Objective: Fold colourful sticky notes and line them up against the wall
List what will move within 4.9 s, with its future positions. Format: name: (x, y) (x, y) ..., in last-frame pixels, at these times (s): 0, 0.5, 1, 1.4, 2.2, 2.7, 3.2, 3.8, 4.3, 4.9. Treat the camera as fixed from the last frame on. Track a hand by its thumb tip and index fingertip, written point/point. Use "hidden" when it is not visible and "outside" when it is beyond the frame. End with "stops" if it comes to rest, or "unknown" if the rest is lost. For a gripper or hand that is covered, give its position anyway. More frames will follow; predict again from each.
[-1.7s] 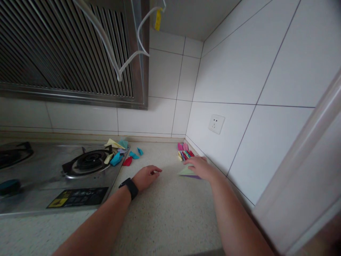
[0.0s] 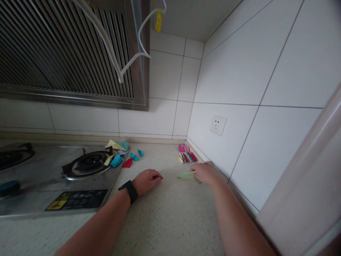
light green folded paper: (189, 176) (189, 175) (196, 171) stops
red folded paper: (127, 164) (127, 164) (127, 164) (127, 164) (132, 162) (142, 167) (161, 171) (164, 174) (162, 173) (161, 173)
right hand: (197, 174)/(192, 174) (197, 174)/(191, 172) (164, 183)/(160, 180) (167, 178)/(162, 176) (170, 176)/(166, 177) (170, 177)/(166, 177) (168, 172)/(167, 163) (166, 174)/(164, 173) (163, 174)/(163, 173) (163, 177)/(162, 174)

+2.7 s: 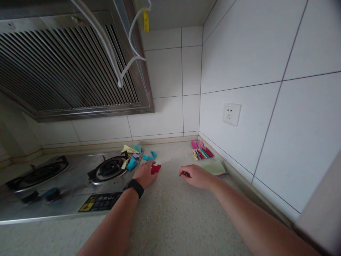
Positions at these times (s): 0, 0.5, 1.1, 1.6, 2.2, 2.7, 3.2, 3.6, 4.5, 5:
red folded paper: (156, 169) (174, 172) (177, 174) (175, 173) (174, 174) (175, 177) (175, 169) (177, 144) (187, 144) (191, 143)
left hand: (155, 173)/(156, 165) (171, 173)/(172, 167) (178, 179)/(178, 176) (176, 174)/(175, 175) (175, 172)/(175, 174) (174, 172)/(173, 173) (175, 170)/(176, 171) (175, 146)/(175, 147) unknown
right hand: (184, 177)/(180, 177) (181, 172)/(179, 162) (179, 174)/(177, 173) (176, 174)/(176, 173) (176, 177)/(175, 174) (176, 180)/(176, 180) (176, 173)/(176, 171) (175, 181)/(173, 180) (180, 178)/(176, 178) (177, 175)/(172, 177)

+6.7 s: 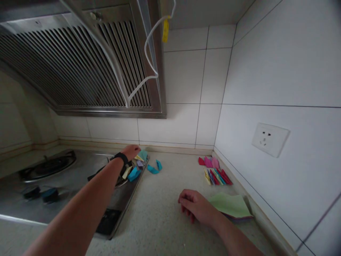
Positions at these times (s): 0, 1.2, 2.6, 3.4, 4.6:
blue folded paper: (134, 174) (164, 183) (185, 203) (182, 198) (184, 204)
left hand: (137, 151)/(136, 152) (160, 183)/(162, 178) (184, 207)/(184, 210) (182, 202)/(182, 205) (186, 209)/(182, 211)
right hand: (181, 201)/(180, 204) (182, 197)/(181, 189) (188, 195)/(192, 203) (185, 194)/(187, 200) (185, 195)/(189, 202)

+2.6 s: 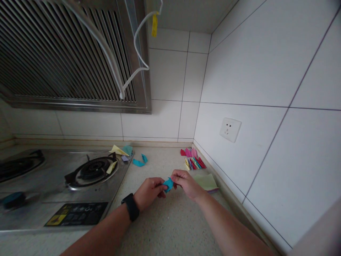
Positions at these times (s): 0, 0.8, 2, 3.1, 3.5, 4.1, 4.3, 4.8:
blue folded paper: (168, 185) (166, 181) (168, 185) (161, 170) (177, 146) (182, 153) stops
left hand: (168, 187)/(168, 191) (167, 184)/(166, 187) (169, 189)/(166, 191) (164, 170)/(162, 173) (180, 147)/(177, 149) (182, 152)/(180, 151) stops
right hand: (171, 177)/(174, 183) (169, 178)/(171, 182) (169, 177)/(172, 183) (167, 191)/(165, 192) (166, 195)/(163, 195) (168, 192)/(163, 192) stops

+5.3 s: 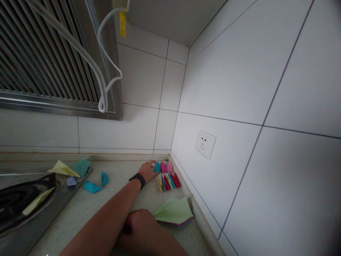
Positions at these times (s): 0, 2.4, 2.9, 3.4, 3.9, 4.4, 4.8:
pale yellow paper airplane: (63, 169) (63, 169) (63, 169) (63, 169) (63, 169) (63, 169) (70, 163)
left hand: (157, 173)/(156, 162) (159, 173)/(159, 166) (155, 163)/(151, 158) (148, 160)/(148, 161) (145, 162)/(147, 164) (94, 185)/(96, 185) (72, 174)/(79, 166)

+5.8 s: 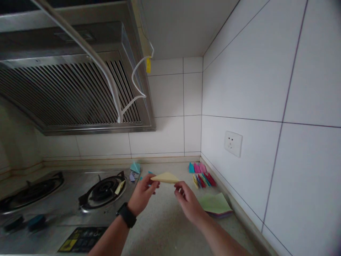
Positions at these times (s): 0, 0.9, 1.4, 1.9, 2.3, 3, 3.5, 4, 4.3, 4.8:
pale yellow paper airplane: (166, 178) (171, 187) (163, 183) (159, 184) (162, 184) (166, 186) (168, 184) (167, 181) (167, 182) (167, 184)
left hand: (158, 181)/(158, 180) (166, 195)/(167, 195) (171, 198)/(171, 195) (166, 193)/(170, 196) (169, 196)/(173, 200) (169, 196)/(171, 201) (167, 194)/(168, 199) (165, 191)/(166, 199) (166, 193)/(167, 199) (169, 197)/(170, 198)
right hand: (176, 191)/(174, 189) (176, 188)/(179, 181) (171, 197)/(170, 190) (170, 205)/(168, 193) (170, 198)/(171, 191) (171, 199)/(172, 198) (172, 197)/(172, 194) (173, 193)/(174, 192) (171, 195)/(173, 195) (171, 195)/(173, 199)

